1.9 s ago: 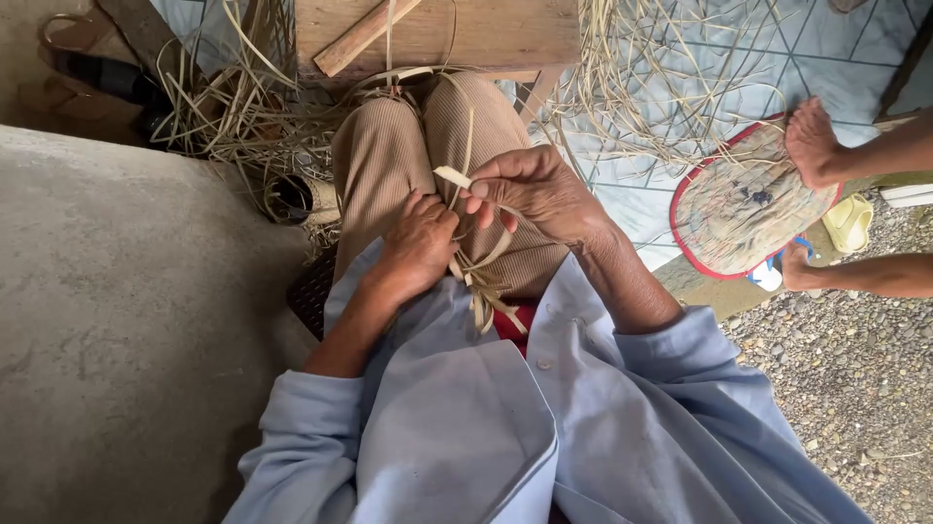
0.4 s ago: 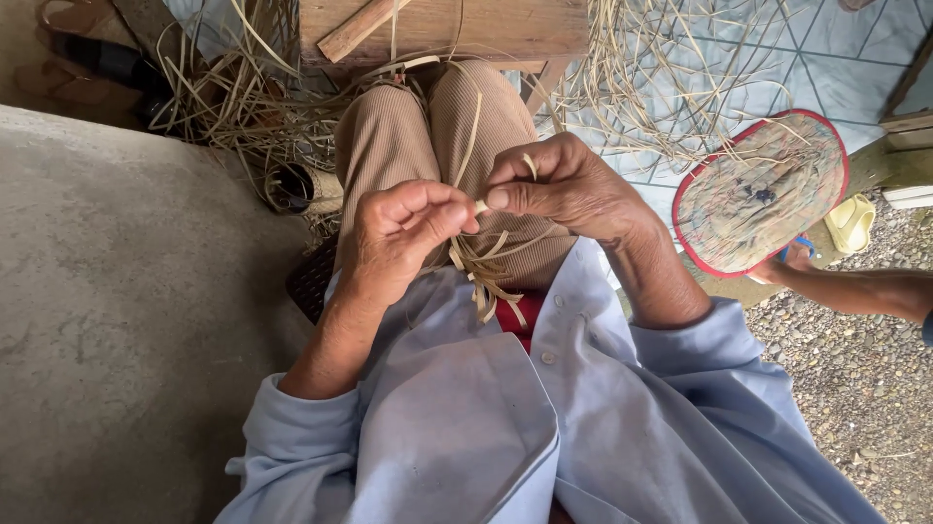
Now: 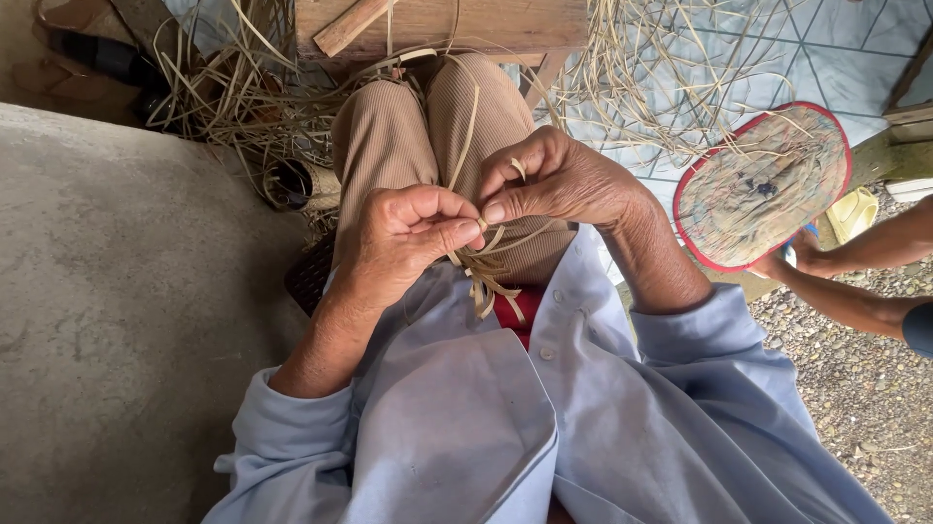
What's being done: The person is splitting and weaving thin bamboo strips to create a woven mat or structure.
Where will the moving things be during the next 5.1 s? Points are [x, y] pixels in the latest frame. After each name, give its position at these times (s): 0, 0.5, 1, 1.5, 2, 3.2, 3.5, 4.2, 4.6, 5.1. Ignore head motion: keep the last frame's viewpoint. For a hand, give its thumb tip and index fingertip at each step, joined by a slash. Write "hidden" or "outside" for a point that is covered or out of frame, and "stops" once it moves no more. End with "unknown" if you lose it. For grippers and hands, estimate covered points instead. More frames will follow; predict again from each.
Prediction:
left hand: [477, 231]/[478, 222] [479, 230]/[475, 221] [479, 231]/[476, 220] [479, 229]/[476, 218] [476, 224]/[471, 214] [472, 220]/[479, 218] [480, 229]/[480, 229] [477, 212]/[479, 212] [470, 210]/[475, 213] [483, 225]/[482, 233]
right hand: [489, 221]/[482, 209] [481, 226]/[479, 210] [479, 219]/[478, 206] [477, 221]/[477, 208] [476, 219]/[478, 207] [482, 218]/[482, 204] [482, 224]/[480, 210] [481, 209]/[480, 197] [472, 212]/[471, 202] [482, 224]/[479, 211]

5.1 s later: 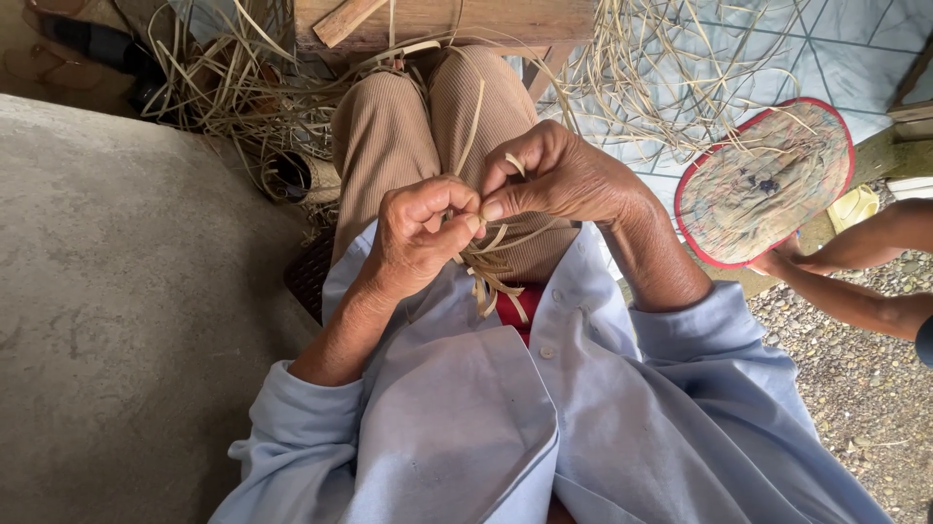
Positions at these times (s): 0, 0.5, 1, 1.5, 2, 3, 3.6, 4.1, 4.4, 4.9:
long thin bamboo strip: [481, 218] [484, 206] [458, 185] [468, 193] [470, 193] [478, 193] [473, 192] [464, 190] stops
left hand: [484, 221]/[483, 229] [482, 208]/[486, 213] [451, 190]/[456, 184] [461, 197]/[466, 201] [464, 199]/[471, 200] [472, 200]/[472, 203] [469, 190]/[461, 191] [460, 189]/[460, 187] [456, 189]/[459, 186] [449, 189]/[460, 188]
right hand: [483, 220]/[480, 207] [489, 205]/[486, 192] [463, 198]/[465, 182] [470, 198]/[472, 186] [477, 193]/[475, 188] [488, 188]/[479, 178] [482, 189]/[485, 182] [466, 196]/[475, 190] stops

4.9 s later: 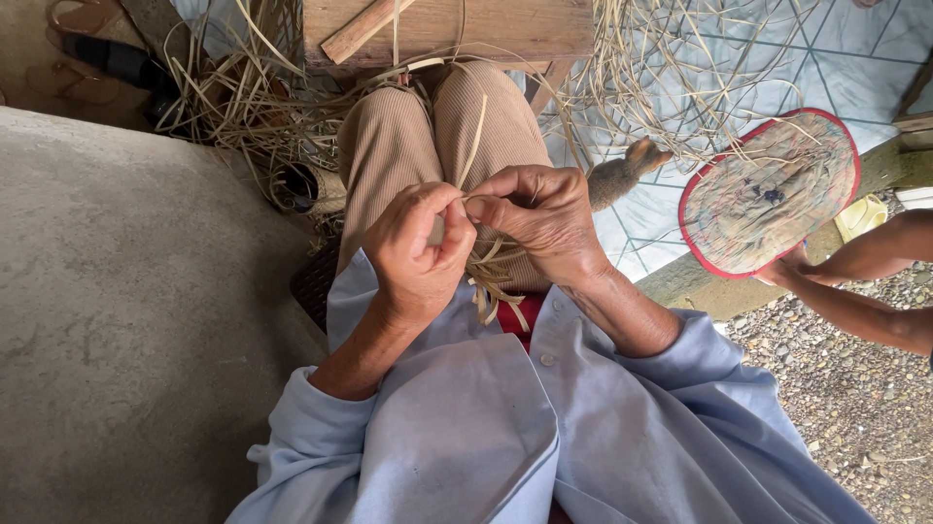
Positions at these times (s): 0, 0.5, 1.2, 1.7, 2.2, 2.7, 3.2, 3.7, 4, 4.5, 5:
long thin bamboo strip: [465, 198] [471, 194] [481, 198] [485, 196] [494, 185] [504, 171] [521, 163] [547, 142] [533, 154] [575, 136] [545, 142]
left hand: [455, 200]/[466, 199] [459, 194]/[462, 191] [478, 207]/[477, 209] [486, 206]/[488, 209] [474, 222]/[466, 239] [492, 211]/[478, 223] [477, 220]/[468, 233] [482, 213]/[483, 217] [478, 215]/[474, 225] [485, 207]/[487, 209] [482, 205]/[480, 209]
right hand: [467, 209]/[475, 203] [479, 195]/[482, 186] [473, 208]/[478, 194] [482, 197]/[486, 188] [510, 200]/[520, 169] [495, 201]/[512, 206] [498, 192]/[510, 189] [521, 161]/[542, 173] [499, 199]/[512, 192] [538, 158]/[561, 168] [520, 173]/[531, 186]

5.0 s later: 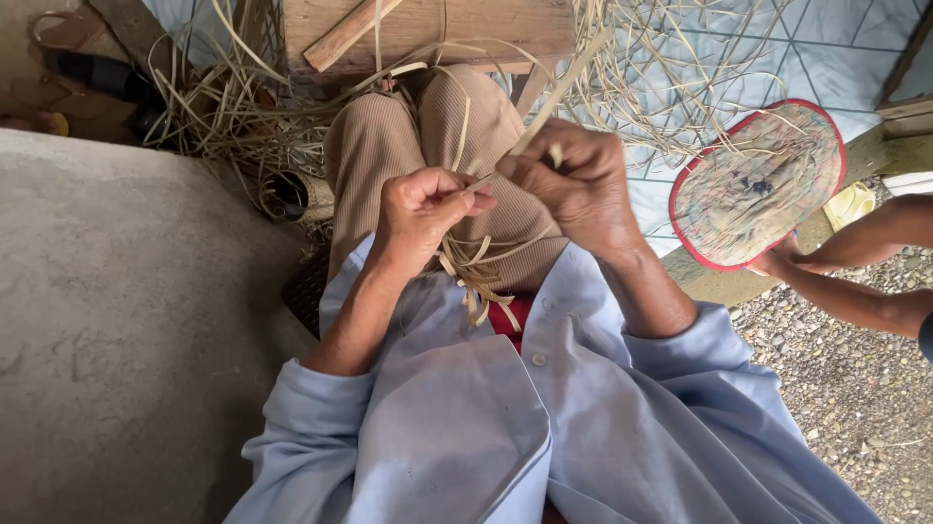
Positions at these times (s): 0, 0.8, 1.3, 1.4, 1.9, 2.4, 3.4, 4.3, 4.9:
long thin bamboo strip: [528, 137] [595, 78] [473, 140] [498, 150] [448, 156] [439, 187] [369, 124] [303, 104] [295, 102]
left hand: [470, 202]/[467, 206] [253, 196]/[214, 183] [441, 117]/[450, 111] [419, 85]/[419, 84] [442, 117]/[430, 136] [433, 179]/[425, 174] [266, 93]/[261, 77] [28, 109]/[46, 86] [43, 127]/[45, 109]
right hand: [504, 168]/[515, 180] [571, 89]/[576, 75] [482, 212]/[463, 197] [485, 221]/[464, 200] [469, 237]/[467, 223] [507, 156]/[477, 121] [450, 167]/[438, 180] [512, 147]/[503, 135] [531, 125]/[521, 126]

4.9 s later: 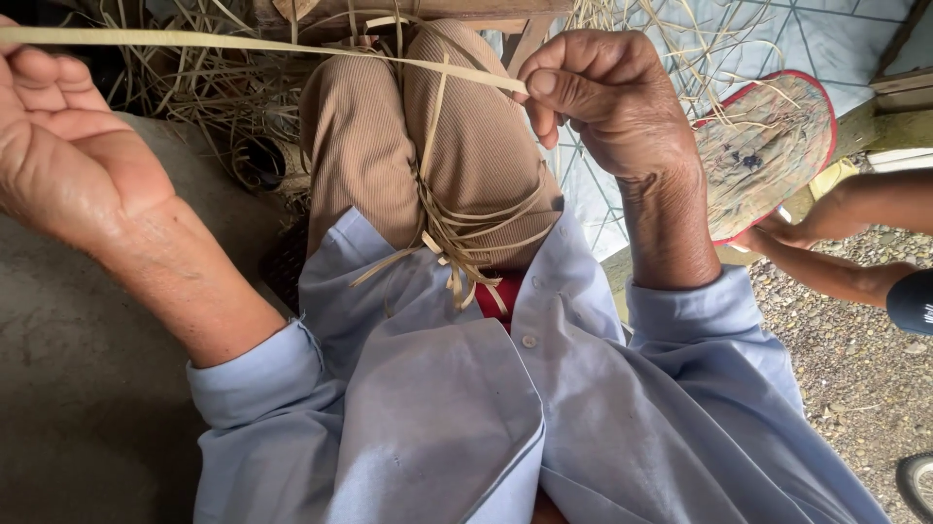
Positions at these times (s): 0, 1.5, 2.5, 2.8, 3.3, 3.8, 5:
long thin bamboo strip: [277, 45] [464, 150] [469, 168] [465, 166] [467, 163] [467, 161] [462, 170]
left hand: outside [456, 150]/[444, 147] [465, 181]/[464, 169] [461, 180]/[460, 168] [465, 179]/[462, 164] [464, 175]/[461, 162] [458, 185]/[456, 167]
right hand: [537, 82]/[526, 83] [475, 154]/[478, 152] [476, 168]/[482, 153] [471, 164]/[479, 152] [472, 161]/[479, 152] [469, 159]/[477, 147] [465, 169]/[473, 161]

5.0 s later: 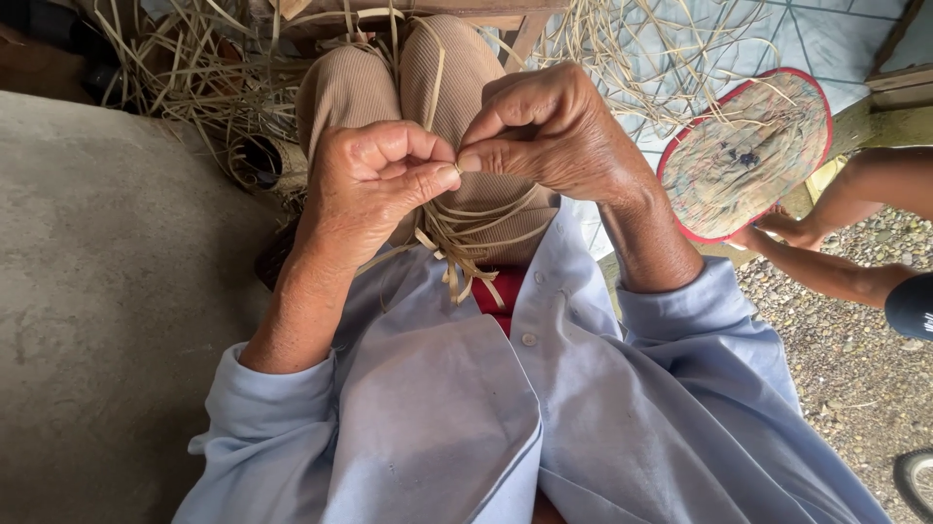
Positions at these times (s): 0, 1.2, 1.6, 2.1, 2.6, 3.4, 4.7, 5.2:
left hand: [454, 182]/[452, 165] [451, 175]/[449, 174] [467, 172]/[467, 175] [468, 182]/[463, 196] [449, 163]/[459, 157] [448, 163]/[452, 155] [450, 163]/[463, 171] [458, 169]/[464, 178]
right hand: [461, 166]/[469, 158] [469, 179]/[473, 162] [477, 160]/[474, 159] [485, 167]/[476, 166] [478, 167]/[476, 161] [460, 172]/[461, 167] [471, 177]/[469, 151] [471, 166]/[478, 156]

